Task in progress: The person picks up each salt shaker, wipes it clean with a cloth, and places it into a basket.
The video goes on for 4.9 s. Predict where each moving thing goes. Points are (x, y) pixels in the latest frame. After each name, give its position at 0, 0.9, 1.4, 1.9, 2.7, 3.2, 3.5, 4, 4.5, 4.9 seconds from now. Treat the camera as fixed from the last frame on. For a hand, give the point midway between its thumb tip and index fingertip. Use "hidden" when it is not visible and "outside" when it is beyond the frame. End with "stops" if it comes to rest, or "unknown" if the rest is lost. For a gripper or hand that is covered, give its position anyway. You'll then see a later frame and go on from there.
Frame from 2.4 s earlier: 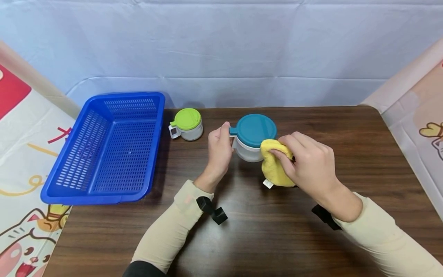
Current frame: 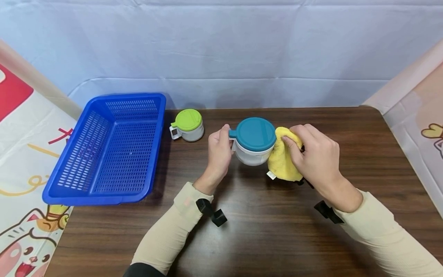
salt shaker with teal lid: (253, 142) (252, 143) (252, 143) (254, 144) (257, 147) (259, 149) (259, 149) (259, 151) stops
yellow cloth: (284, 156) (287, 154) (288, 153) (288, 154) (290, 152) (291, 149) (291, 146) (289, 143) (285, 136) (279, 132)
left hand: (233, 136) (232, 136) (231, 136) (234, 137) (236, 138) (238, 139) (239, 139) stops
right hand: (291, 135) (293, 136) (293, 136) (291, 137) (290, 133) (288, 131) (285, 128) (280, 126) (273, 124) (268, 124)

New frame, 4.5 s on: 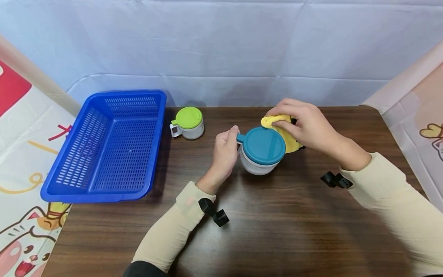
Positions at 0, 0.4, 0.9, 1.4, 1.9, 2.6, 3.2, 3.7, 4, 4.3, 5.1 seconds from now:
yellow cloth: (287, 135) (281, 131) (269, 127) (272, 123) (268, 126) (294, 135) (300, 151) (294, 158) stops
right hand: (275, 122) (269, 122) (260, 126) (259, 128) (266, 125) (293, 120) (302, 138) (293, 148) (291, 150) (291, 150) (290, 146)

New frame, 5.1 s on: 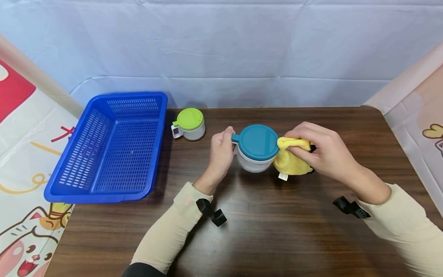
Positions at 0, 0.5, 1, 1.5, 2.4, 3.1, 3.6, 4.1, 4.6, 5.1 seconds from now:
salt shaker with teal lid: (256, 148) (255, 147) (255, 146) (255, 147) (258, 150) (258, 152) (260, 153) (261, 155) (261, 155) (256, 152)
yellow cloth: (293, 157) (291, 156) (290, 156) (290, 153) (288, 141) (280, 133) (265, 127) (270, 125) (266, 129) (283, 132)
right hand: (291, 147) (289, 144) (287, 142) (288, 138) (279, 126) (267, 123) (257, 127) (256, 131) (261, 129) (277, 123)

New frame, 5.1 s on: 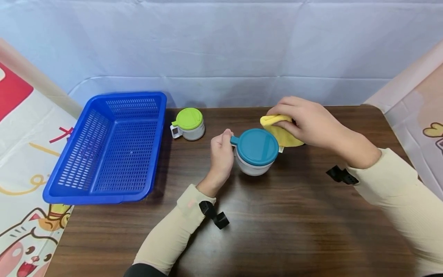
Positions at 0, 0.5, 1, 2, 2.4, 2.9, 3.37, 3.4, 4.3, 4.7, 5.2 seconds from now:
yellow cloth: (282, 132) (293, 139) (292, 152) (288, 156) (289, 152) (290, 147) (287, 140) (287, 140) (269, 129) (264, 129) (270, 127)
right hand: (276, 123) (290, 129) (292, 144) (287, 145) (288, 140) (286, 133) (278, 127) (277, 127) (260, 127) (256, 129) (256, 131)

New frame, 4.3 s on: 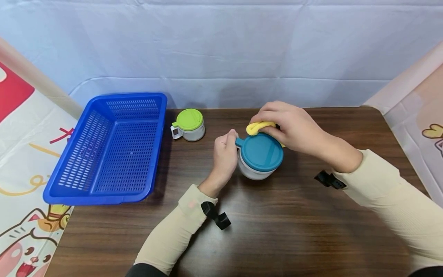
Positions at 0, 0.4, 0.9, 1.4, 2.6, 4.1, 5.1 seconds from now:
yellow cloth: (269, 130) (264, 129) (270, 128) (267, 134) (289, 140) (298, 143) (287, 152)
right hand: (260, 128) (256, 130) (256, 132) (261, 133) (280, 123) (280, 133) (257, 155)

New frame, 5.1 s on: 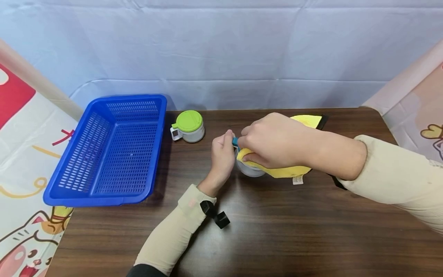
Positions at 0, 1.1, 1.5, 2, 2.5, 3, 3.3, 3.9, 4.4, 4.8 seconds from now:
salt shaker with teal lid: (256, 156) (257, 156) (257, 154) (258, 154) (256, 155) (251, 152) stops
yellow cloth: (285, 152) (286, 150) (288, 143) (295, 140) (301, 130) (312, 136) (317, 142) (323, 157) (316, 168) (303, 177)
right hand: (256, 156) (257, 147) (260, 139) (267, 131) (274, 126) (290, 129) (296, 136) (300, 152) (292, 165) (277, 177)

